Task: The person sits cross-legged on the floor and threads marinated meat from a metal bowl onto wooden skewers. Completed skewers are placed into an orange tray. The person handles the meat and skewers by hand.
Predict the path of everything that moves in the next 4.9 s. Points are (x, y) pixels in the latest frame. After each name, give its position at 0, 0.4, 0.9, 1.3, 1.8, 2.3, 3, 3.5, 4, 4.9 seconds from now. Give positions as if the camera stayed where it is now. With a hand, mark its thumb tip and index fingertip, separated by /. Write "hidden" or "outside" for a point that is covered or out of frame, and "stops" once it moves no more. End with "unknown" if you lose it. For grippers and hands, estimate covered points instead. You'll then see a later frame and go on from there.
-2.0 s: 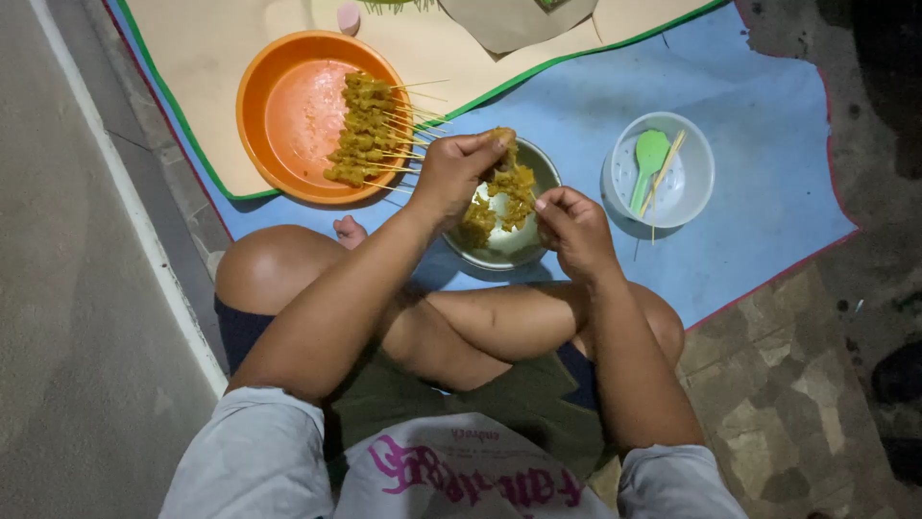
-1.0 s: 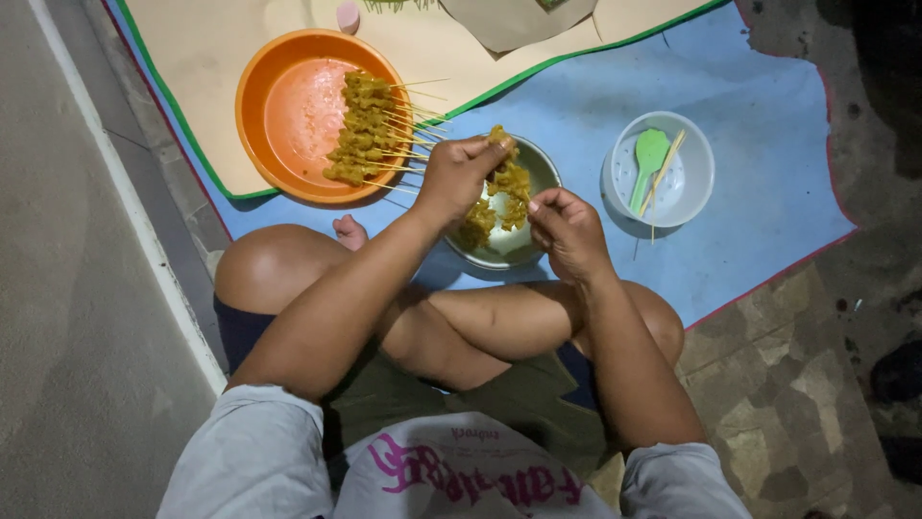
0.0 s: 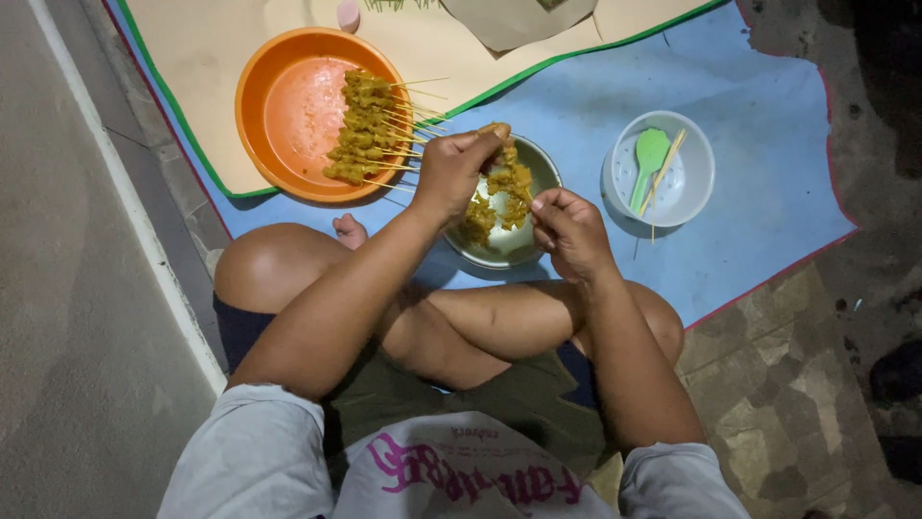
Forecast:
left hand: (504, 133)/(506, 150) (503, 130)/(506, 143) (509, 131)/(511, 142) (507, 135)/(509, 149) (512, 139)/(516, 141) (518, 142)/(516, 140) (524, 153)/(519, 172) (517, 148)/(517, 162) (517, 151)/(517, 164) (513, 143)/(510, 144)

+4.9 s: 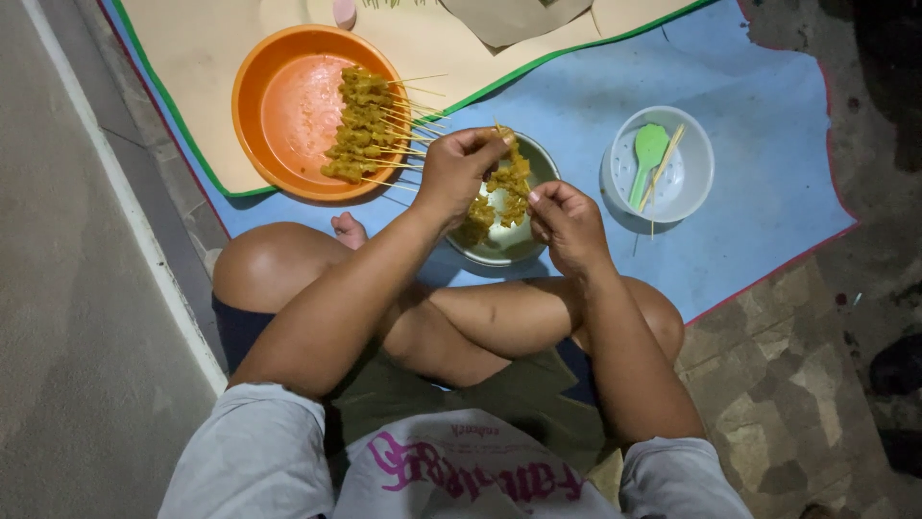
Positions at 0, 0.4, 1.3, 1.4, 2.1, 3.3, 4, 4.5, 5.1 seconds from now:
wooden skewer with meat: (520, 164) (536, 156) (570, 151) (568, 150) (562, 150) (570, 152) (569, 154) (569, 153) (560, 154)
left hand: (511, 140)/(508, 141) (482, 112)/(511, 133) (503, 198)/(508, 179) (503, 194)/(502, 184) (489, 189)/(485, 188) (496, 172)/(499, 173) (501, 199)/(502, 188) (493, 197)/(489, 192) (491, 194)/(486, 193)
right hand: (532, 194)/(533, 198) (548, 190)/(547, 193) (585, 183)/(582, 186) (584, 182)/(582, 185) (579, 180)/(577, 180) (587, 181)/(583, 183) (586, 183)/(582, 185) (585, 182)/(582, 183) (577, 181)/(574, 182)

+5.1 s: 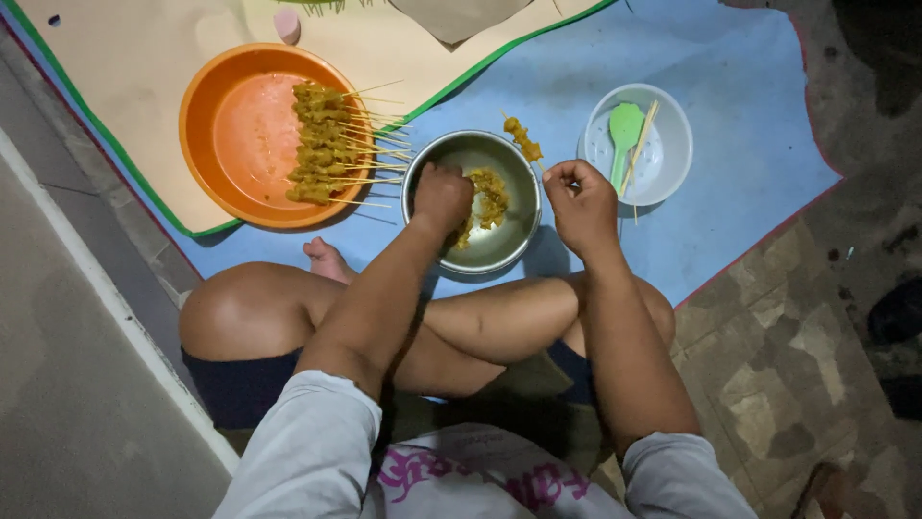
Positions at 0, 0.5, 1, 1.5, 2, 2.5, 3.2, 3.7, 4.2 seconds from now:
wooden skewer with meat: (529, 148) (535, 145) (543, 144) (540, 147) (546, 141) (544, 145) (555, 155) (547, 158) (544, 161)
marinated meat piece: hidden hidden hidden (471, 178) (494, 157) (476, 148) (479, 144) (483, 148) (487, 150)
left hand: (467, 192)/(462, 191) (472, 188)/(465, 188) (481, 212)/(477, 179) (469, 181)/(470, 183) (500, 158)/(492, 158) (481, 154)/(484, 130) (490, 160)/(488, 123) (495, 161)/(489, 131) (492, 154)/(494, 137)
right hand: (550, 174)/(547, 176) (555, 172)/(552, 174) (564, 172)/(560, 177) (559, 176)/(558, 177) (564, 173)/(561, 173) (564, 178)/(560, 175) (592, 167)/(586, 162) (585, 170)/(579, 163) (585, 170)/(575, 165)

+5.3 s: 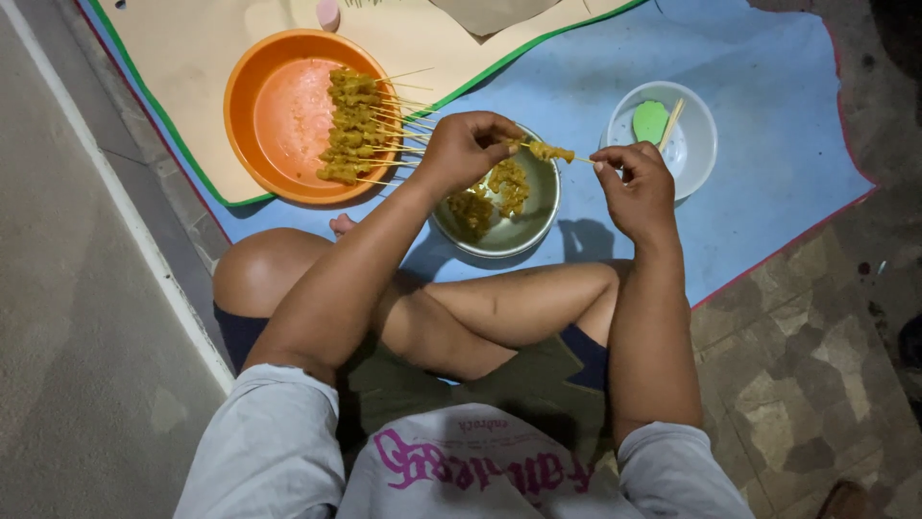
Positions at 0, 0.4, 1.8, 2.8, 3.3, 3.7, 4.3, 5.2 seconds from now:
wooden skewer with meat: (559, 154) (555, 159) (550, 163) (548, 160) (561, 142) (529, 127) (365, 150) (366, 147)
marinated meat piece: (514, 143) (515, 147) (514, 153) (514, 148) (534, 125) (499, 109) hidden hidden
left hand: (511, 146)/(520, 130) (511, 153)/(519, 140) (512, 162)/(523, 143) (501, 148)/(513, 130) (508, 206)/(514, 184) (514, 209)/(522, 190) (515, 202)/(513, 202) (507, 215)/(515, 182)
right hand: (602, 164)/(596, 156) (599, 168)/(592, 163) (599, 166)/(587, 171) (591, 171)/(584, 172) (607, 171)/(600, 164) (574, 157)/(569, 152) (407, 154)/(406, 149) (583, 140)/(588, 129)

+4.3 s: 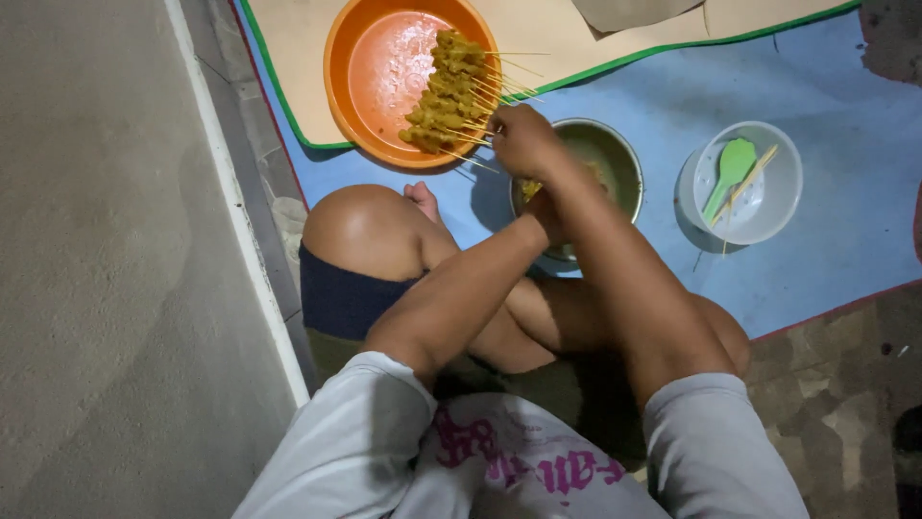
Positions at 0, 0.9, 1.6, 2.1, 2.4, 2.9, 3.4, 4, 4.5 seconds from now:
wooden skewer: hidden hidden hidden (741, 197) (735, 197) (732, 203) (662, 164) (656, 158) (656, 156)
left hand: (587, 210)/(583, 208) (576, 221)/(592, 190) (573, 213)/(593, 169) (569, 209)/(589, 168) (570, 205)/(587, 167) (571, 209)/(586, 177) (564, 206)/(571, 195) (557, 211)/(551, 209) (548, 199)/(543, 198)
right hand: (495, 135)/(492, 130) (683, 166)/(687, 155) (740, 226)/(730, 231) (719, 231)/(727, 241) (717, 231)/(732, 240) (759, 235)/(748, 250) (677, 214)/(674, 212) (676, 207)/(669, 206) (676, 206)/(670, 203)

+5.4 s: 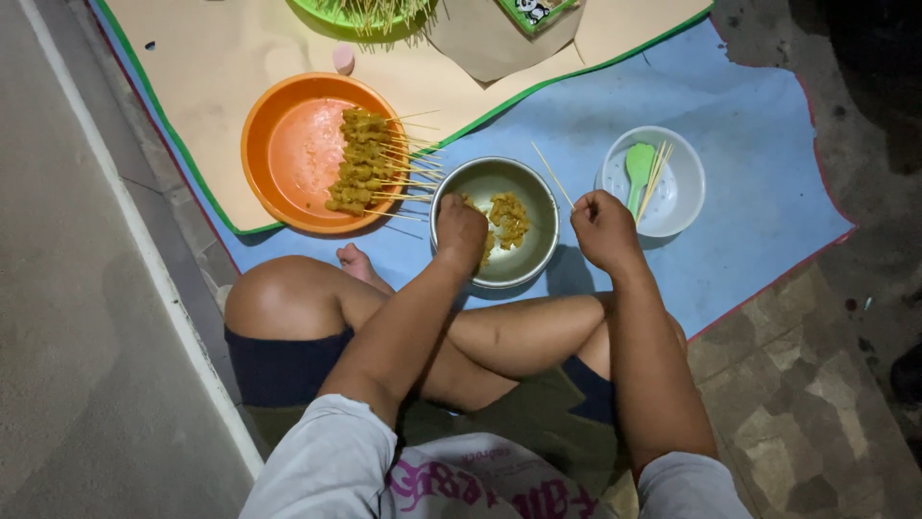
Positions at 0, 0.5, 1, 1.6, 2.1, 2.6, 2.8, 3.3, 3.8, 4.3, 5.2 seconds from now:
wooden skewer: (553, 176) (552, 175) (560, 173) (562, 173) (562, 171) (560, 176) (563, 178) (559, 183) (550, 186) (549, 188) (544, 196)
marinated meat piece: hidden hidden (505, 208) (500, 211) (492, 184) (499, 175) (498, 179) (498, 179) (502, 175) (502, 178) (509, 186)
left hand: (468, 223)/(467, 230) (474, 230)/(476, 236) (506, 213)/(505, 206) (503, 218)/(504, 216) (497, 198)/(497, 184) (493, 186)/(507, 170) (497, 193)/(506, 168) (503, 181)/(506, 168) (505, 176)/(506, 168) (506, 179)/(506, 173) (513, 194)/(511, 187)
right hand: (582, 213)/(577, 213) (581, 212)/(577, 213) (586, 211)/(582, 212) (587, 212)/(584, 212) (592, 202)/(589, 202) (595, 199)/(591, 194) (601, 200)/(596, 193) (602, 203)/(594, 197) (598, 202)/(590, 199) (594, 202)/(588, 199) (584, 203)/(575, 205)

